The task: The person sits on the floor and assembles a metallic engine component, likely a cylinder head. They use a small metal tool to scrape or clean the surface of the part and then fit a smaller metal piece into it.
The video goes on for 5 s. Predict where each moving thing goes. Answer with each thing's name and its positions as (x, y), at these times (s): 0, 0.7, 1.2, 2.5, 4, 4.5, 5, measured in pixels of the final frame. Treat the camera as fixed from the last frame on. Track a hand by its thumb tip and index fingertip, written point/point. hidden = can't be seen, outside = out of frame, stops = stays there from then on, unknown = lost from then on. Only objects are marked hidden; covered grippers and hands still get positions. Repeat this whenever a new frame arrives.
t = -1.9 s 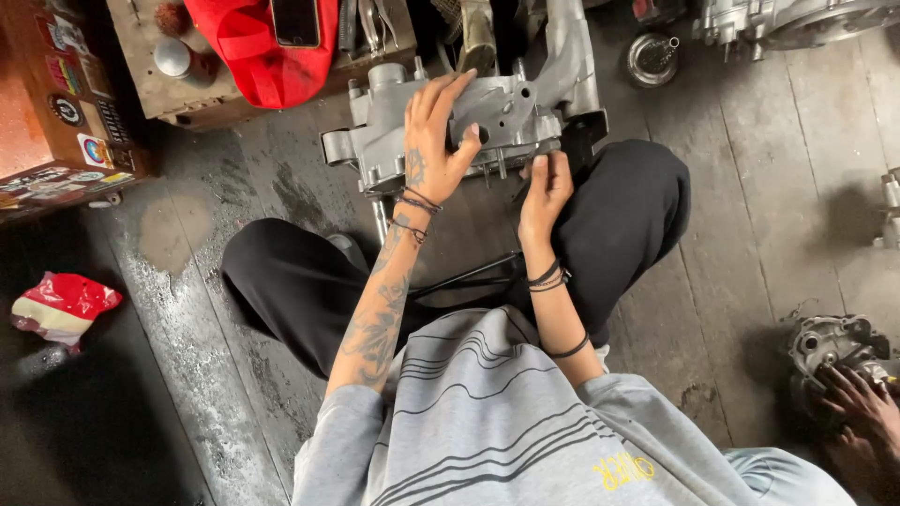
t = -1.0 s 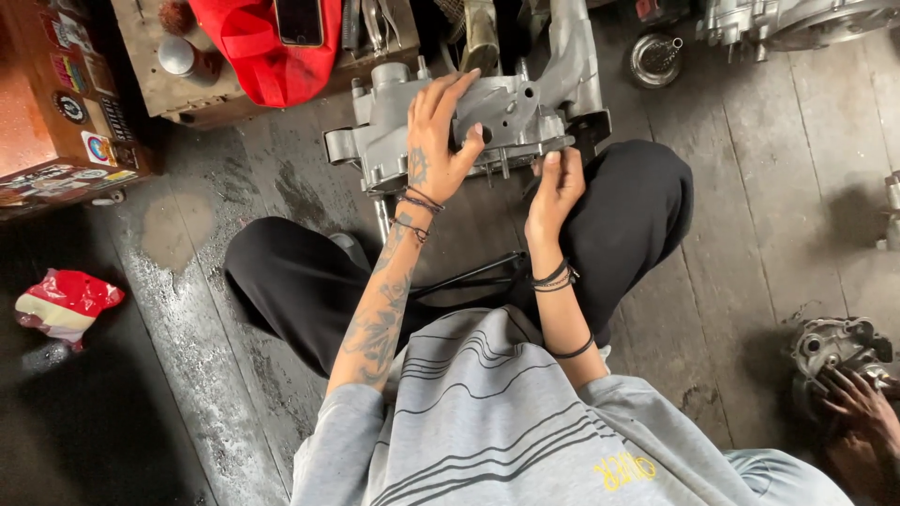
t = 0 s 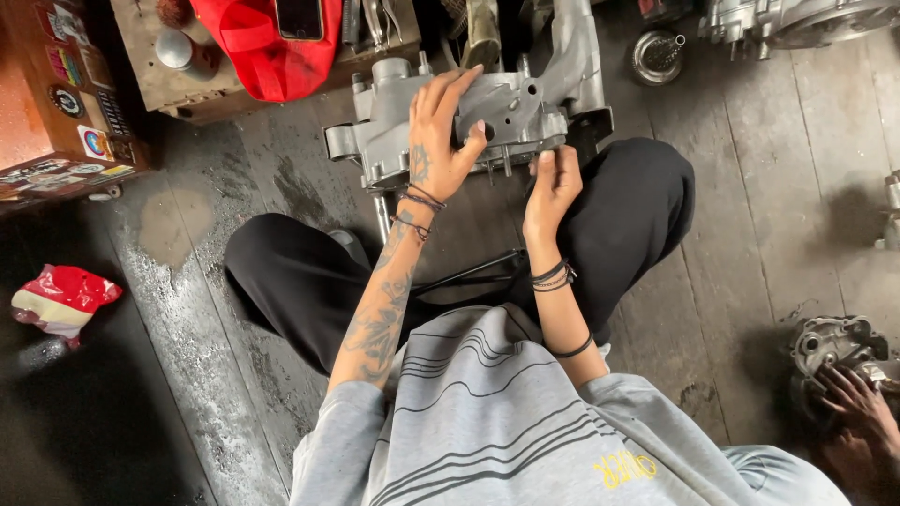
flat dark metal scraper: (532, 181) (518, 186) (543, 191) (524, 197) (493, 180) (565, 186) (584, 144)
left hand: (482, 121)/(480, 73) (484, 120)/(480, 71) (484, 119)/(482, 71) (553, 101)/(543, 134) (401, 151)/(394, 119) (387, 157)/(392, 123) (392, 161)/(381, 162)
right hand: (549, 153)/(542, 169) (548, 154)/(538, 166) (534, 155)/(524, 177) (554, 166)/(531, 185) (495, 186)/(494, 176) (523, 173)/(525, 163) (551, 154)/(558, 144)

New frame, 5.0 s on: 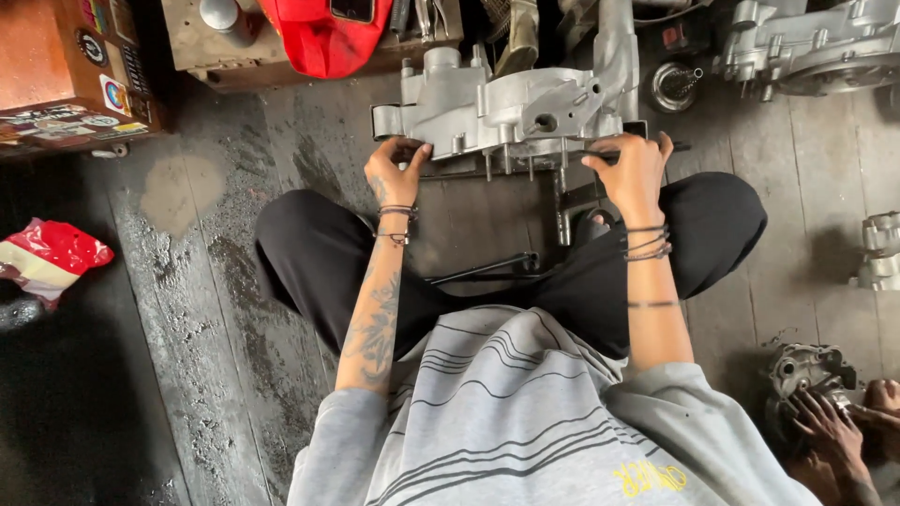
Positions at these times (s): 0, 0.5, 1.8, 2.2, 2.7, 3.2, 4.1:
flat dark metal scraper: (619, 152) (693, 92) (547, 170) (510, 138) (503, 123) (508, 75) (480, 84)
left hand: (430, 146)/(419, 146) (426, 155)/(423, 148) (527, 194)/(530, 156) (499, 155)/(504, 116) (489, 129)/(507, 100) (493, 102)/(517, 60) (500, 85)/(511, 79)
right hand: (585, 158)/(593, 149) (690, 101)/(690, 93) (558, 194)/(554, 155) (589, 214)/(584, 187) (612, 94)/(611, 67) (604, 88)/(588, 62) (602, 92)/(591, 63)

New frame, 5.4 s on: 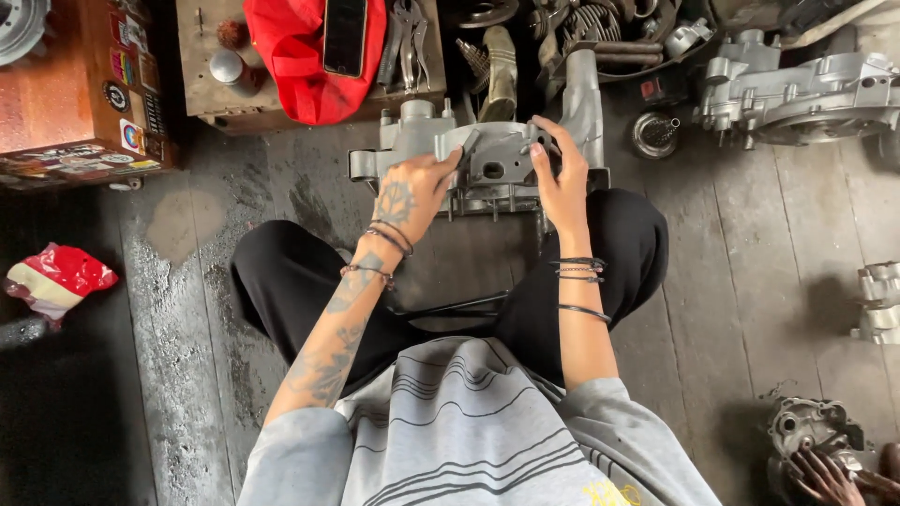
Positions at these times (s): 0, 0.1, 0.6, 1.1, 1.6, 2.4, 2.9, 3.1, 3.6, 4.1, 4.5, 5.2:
flat dark metal scraper: (450, 169) (467, 141) (440, 154) (436, 174) (443, 189) (430, 210) (437, 220) (441, 239) (424, 207) (401, 165) (403, 195) (407, 165)
left hand: (449, 175)/(458, 163) (458, 165)/(465, 144) (445, 152)/(442, 124) (445, 170)/(448, 150) (439, 188)/(432, 156) (431, 218)/(427, 189) (441, 209)/(440, 190) (452, 217)/(454, 206) (431, 187)/(427, 169) (404, 173)/(406, 163) (403, 205)/(404, 193) (408, 169)/(414, 162)

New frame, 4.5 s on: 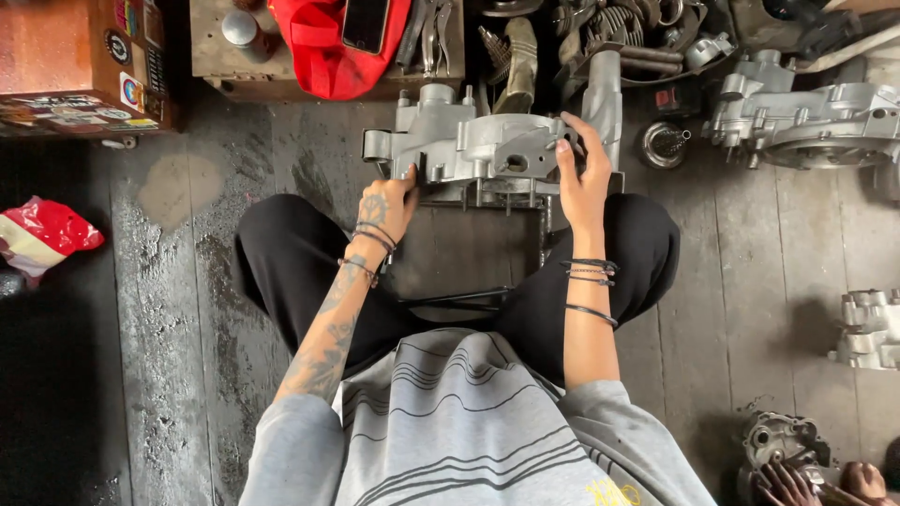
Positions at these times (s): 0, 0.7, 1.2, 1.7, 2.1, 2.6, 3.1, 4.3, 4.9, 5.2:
flat dark metal scraper: (415, 180) (423, 150) (423, 131) (423, 128) (488, 111) (419, 113) (557, 157) (547, 226) (545, 224) (539, 225)
left hand: (415, 190)/(417, 178) (425, 154)/(431, 147) (418, 129)/(418, 126) (420, 126)/(429, 124) (514, 123)/(521, 123) (412, 126)/(422, 113) (556, 173)/(535, 95) (500, 183)/(518, 133) (486, 176)/(522, 134) (488, 182)/(521, 139)
right hand: (562, 139)/(562, 116) (563, 138)/(561, 114) (564, 138)/(561, 113) (563, 135)/(562, 113) (564, 134)/(564, 110) (563, 138)/(563, 112) (538, 215)/(566, 178) (555, 207)/(565, 178) (554, 209)/(560, 181) (549, 213)/(557, 188)

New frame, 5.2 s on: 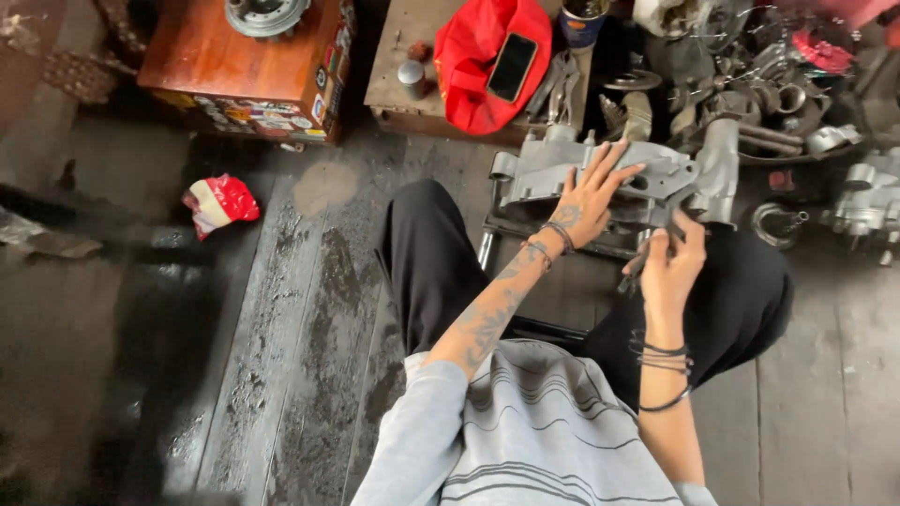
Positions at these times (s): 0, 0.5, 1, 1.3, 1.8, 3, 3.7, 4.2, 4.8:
flat dark metal scraper: (650, 242) (662, 233) (659, 240) (652, 240) (671, 232) (759, 205) (753, 202) (752, 206) (722, 218)
left hand: (601, 205)/(644, 165) (591, 211)/(647, 170) (587, 202)/(640, 173) (584, 211)/(641, 173) (582, 215)/(640, 172) (592, 211)/(642, 171) stops
right hand: (663, 230)/(673, 210) (675, 221)/(682, 203) (670, 222)/(672, 205) (656, 231)/(660, 217) (675, 218)/(680, 205) (709, 196)/(740, 211) (700, 199)/(735, 209) (706, 203)/(738, 215) (708, 211)/(735, 224)

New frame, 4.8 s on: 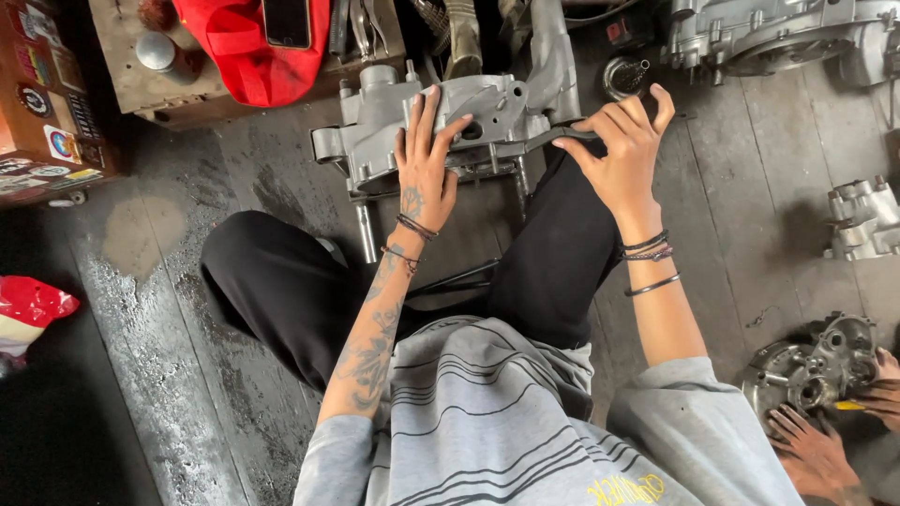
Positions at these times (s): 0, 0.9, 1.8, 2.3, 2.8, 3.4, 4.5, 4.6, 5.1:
flat dark metal scraper: (565, 135) (612, 119) (546, 69) (557, 44) (547, 44) (547, 35) (527, 54) (511, 46) (542, 66)
left hand: (441, 173)/(469, 117) (437, 174)/(467, 117) (440, 181)/(451, 107) (439, 179)/(452, 106) (440, 179)/(453, 108) (439, 179)/(452, 109) (440, 180)/(451, 112) (450, 186)/(446, 115) (431, 170)/(407, 93)
right hand: (549, 133)/(580, 135) (566, 111)/(596, 114) (496, 85)/(542, 74) (515, 61)/(549, 51) (498, 63)/(536, 57) (504, 45)/(541, 50) (484, 71)/(538, 69) (468, 56)/(510, 65) (506, 89)/(537, 72)

